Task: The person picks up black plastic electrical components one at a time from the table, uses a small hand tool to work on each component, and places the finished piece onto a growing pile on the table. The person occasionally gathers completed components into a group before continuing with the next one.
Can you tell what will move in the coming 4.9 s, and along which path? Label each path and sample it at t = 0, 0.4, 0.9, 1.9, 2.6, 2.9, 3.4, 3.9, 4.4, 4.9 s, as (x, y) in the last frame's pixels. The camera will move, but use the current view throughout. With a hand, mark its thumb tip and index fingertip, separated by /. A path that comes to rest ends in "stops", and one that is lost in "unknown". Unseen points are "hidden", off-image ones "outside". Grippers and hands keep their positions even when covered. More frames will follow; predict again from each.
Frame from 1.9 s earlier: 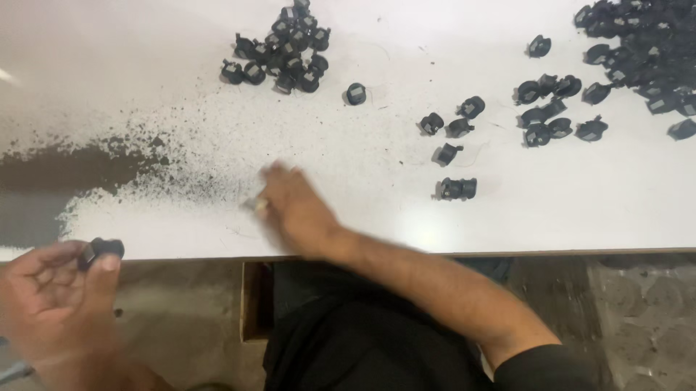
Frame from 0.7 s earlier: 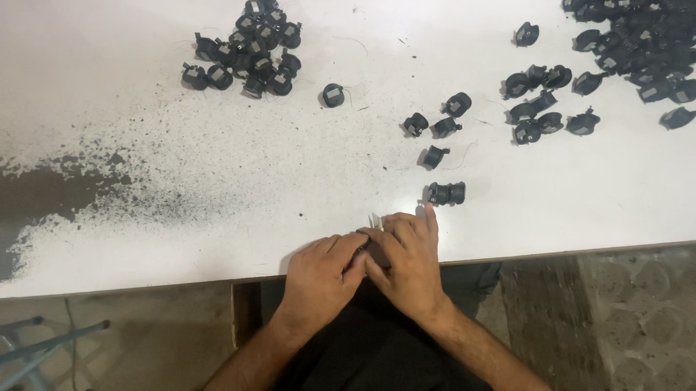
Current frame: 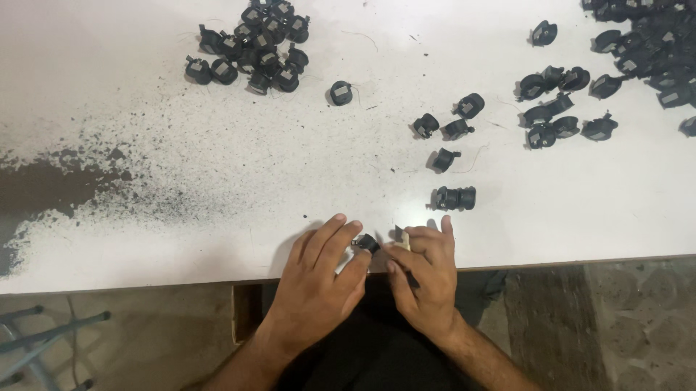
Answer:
small blade tool with taped handle: (403, 239) (384, 271) (382, 270) (381, 277) (373, 261) (389, 222) (381, 232) (383, 229) (382, 269) (442, 226)
black plastic coil component: (367, 243) (373, 232) (369, 229) (367, 230) (368, 231) (372, 225) (381, 231) (374, 232) (361, 246) (425, 145)
left hand: (365, 274)/(367, 255) (359, 257)/(357, 252) (357, 254)/(354, 250) (355, 257)/(351, 253) (351, 259)/(349, 252) (352, 251)/(343, 241) (348, 256)/(348, 252) (350, 258)/(344, 252) (357, 263)/(353, 261) (353, 144)/(330, 130)
right hand: (391, 258)/(390, 241) (378, 274)/(386, 269) (373, 271)/(381, 261) (374, 275)/(379, 275) (372, 276)/(373, 270) (367, 265)/(380, 232) (361, 266)/(374, 242) (369, 267)/(376, 240) (379, 278)/(383, 271) (436, 234)/(446, 228)

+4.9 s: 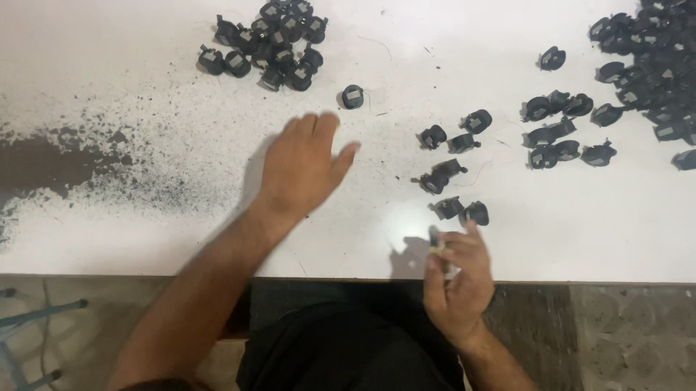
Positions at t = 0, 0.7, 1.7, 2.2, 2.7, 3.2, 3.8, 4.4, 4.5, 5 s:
small blade tool with taped handle: (437, 243) (372, 228) (381, 238) (378, 239) (397, 253) (379, 291) (375, 288) (375, 291) (377, 292) (366, 279)
black plastic coil component: (352, 97) (350, 257) (363, 257) (364, 259) (365, 261) (365, 261) stops
left hand: (353, 153)/(330, 137) (342, 262)/(355, 247) (350, 278)/(350, 268) (355, 270)/(358, 257) (356, 279)/(356, 270) (354, 277)/(352, 273) (352, 275)/(350, 273) (356, 271)/(351, 268) (354, 272)/(349, 270) (350, 273)/(350, 275)
right hand: (431, 250)/(441, 245) (363, 274)/(362, 239) (368, 275)/(378, 252) (363, 277)/(376, 250) (382, 275)/(386, 266) (371, 292)/(379, 288) (368, 288)/(374, 283) (369, 290)/(375, 289) (371, 291)/(376, 291) (368, 287)/(371, 289)

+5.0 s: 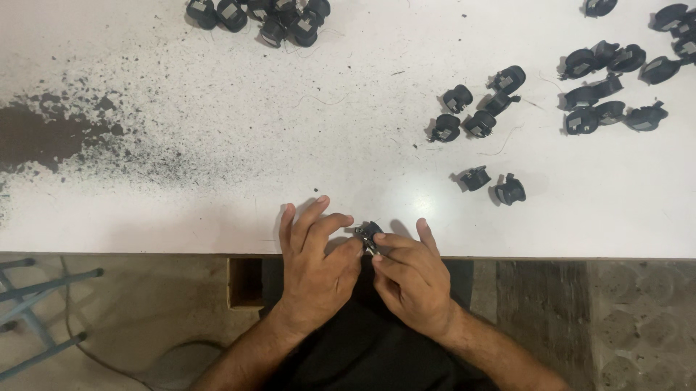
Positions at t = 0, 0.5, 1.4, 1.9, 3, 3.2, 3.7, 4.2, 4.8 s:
small blade tool with taped handle: (375, 254) (394, 211) (393, 220) (392, 222) (382, 257) (382, 262) (383, 259) (416, 229) (454, 218)
black plastic coil component: (369, 232) (370, 232) (371, 239) (374, 240) (379, 240) (380, 243) (378, 241) (406, 212) (416, 208)
left hand: (359, 248)/(358, 250) (355, 242)/(358, 221) (356, 243)/(353, 241) (367, 248)/(363, 246) (362, 259)/(358, 250) (363, 259)/(360, 252) (364, 261)/(359, 255) (389, 254)/(388, 244) (416, 227)/(421, 186)
right hand: (378, 263)/(380, 265) (373, 256)/(386, 223) (374, 257)/(384, 231) (374, 258)/(384, 237) (382, 268)/(387, 264) (380, 274)/(388, 269) (382, 271)/(390, 266) (415, 247)/(418, 238) (455, 236)/(454, 231)

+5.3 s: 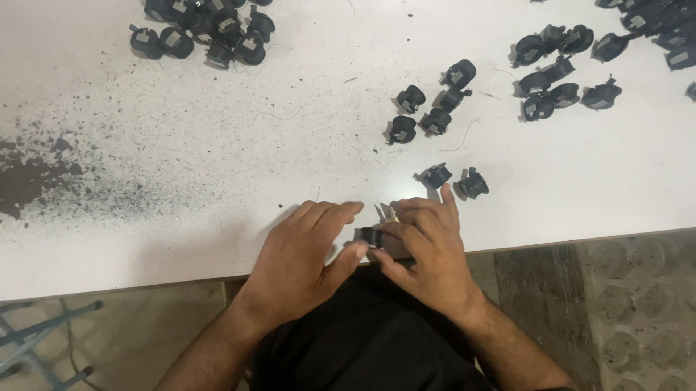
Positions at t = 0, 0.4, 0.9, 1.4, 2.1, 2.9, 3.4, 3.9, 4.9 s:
small blade tool with taped handle: (389, 215) (405, 219) (384, 267) (383, 265) (489, 208) (560, 188) (322, 32) outside outside
black plastic coil component: (370, 237) (372, 239) (372, 239) (370, 240) (421, 200) hidden hidden hidden hidden
bunch of black plastic components: (209, 26) (209, 26) (209, 26) (209, 26) (209, 26) (209, 26) outside (203, 33) (215, 125)
left hand: (364, 248)/(356, 210) (360, 260)/(350, 250) (361, 259)/(353, 254) (364, 261)/(354, 257) (432, 251)/(440, 151) (526, 126)/(524, 46) (249, 83)/outside (280, 81)/(227, 7) (178, 54)/(177, 21)
right hand: (377, 253)/(382, 226) (388, 256)/(396, 237) (382, 272)/(386, 265) (382, 272)/(384, 266) (487, 215)/(491, 210) (555, 196)/(558, 192) (311, 25)/(300, 12) outside outside

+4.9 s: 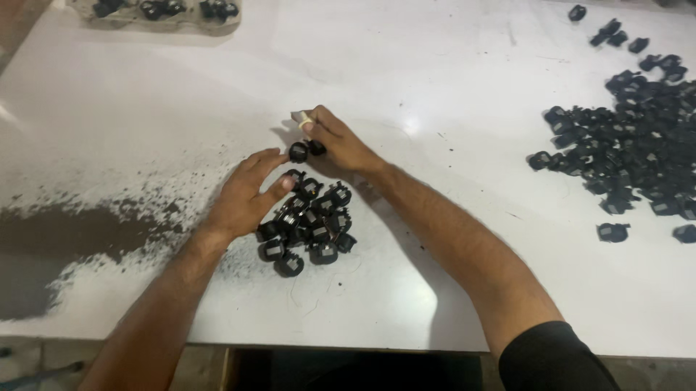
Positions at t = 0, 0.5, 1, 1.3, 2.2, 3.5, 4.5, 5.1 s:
small blade tool with taped handle: (302, 121) (320, 178) (452, 281) (458, 301) (429, 306) (421, 355) (423, 364) (413, 350)
bunch of black plastic components: (307, 217) (327, 246) stops
black plastic coil component: hidden hidden hidden (357, 292) (403, 321) stops
black plastic coil component: hidden hidden (362, 286) (379, 274) stops
left hand: (306, 170)/(296, 142) (333, 245)/(311, 202) (373, 329)/(367, 292) (355, 308)/(370, 287) (391, 333)/(397, 300) (398, 342)/(394, 329) (403, 337)/(400, 331) (396, 340)/(396, 332)
right hand: (280, 105)/(281, 121) (320, 172)/(317, 179) (455, 293)/(462, 283) (459, 318)/(458, 312) (412, 352)/(419, 319) (413, 357)/(425, 351) (411, 356)/(419, 351) (409, 358)/(416, 355)

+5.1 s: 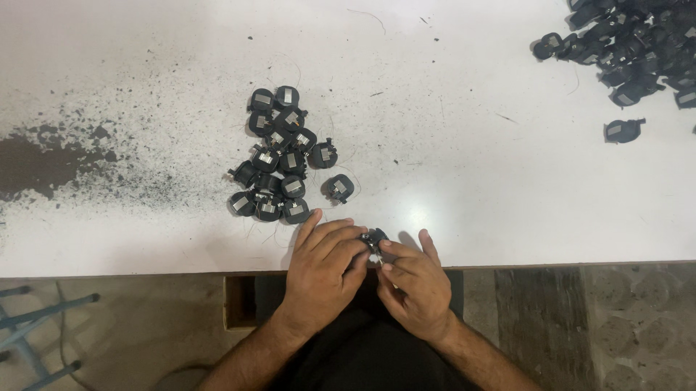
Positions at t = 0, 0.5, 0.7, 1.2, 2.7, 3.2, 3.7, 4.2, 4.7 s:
small blade tool with taped handle: (383, 264) (382, 259) (382, 255) (393, 223) (391, 282) (383, 268) (423, 230) (403, 227) (396, 229)
black plastic coil component: (375, 240) (375, 241) (376, 241) (374, 237) (380, 251) (378, 252) (435, 200) stops
black plastic coil component: (338, 188) (338, 188) (338, 188) (338, 188) (338, 188) (338, 188) (341, 185) (378, 251) (374, 248)
left hand: (364, 256)/(363, 248) (363, 255)/(365, 245) (363, 256)/(365, 246) (355, 246)/(353, 231) (368, 267)/(360, 262) (365, 268)/(360, 265) (353, 196)/(322, 199) (379, 271)/(376, 245) (372, 272)/(376, 261)
right hand: (380, 272)/(385, 269) (382, 270)/(386, 266) (381, 266)/(384, 266) (376, 257)/(385, 231) (383, 283)/(391, 275) (384, 278)/(389, 276) (424, 246)/(429, 238) (390, 270)/(392, 238) (381, 266)/(387, 242)

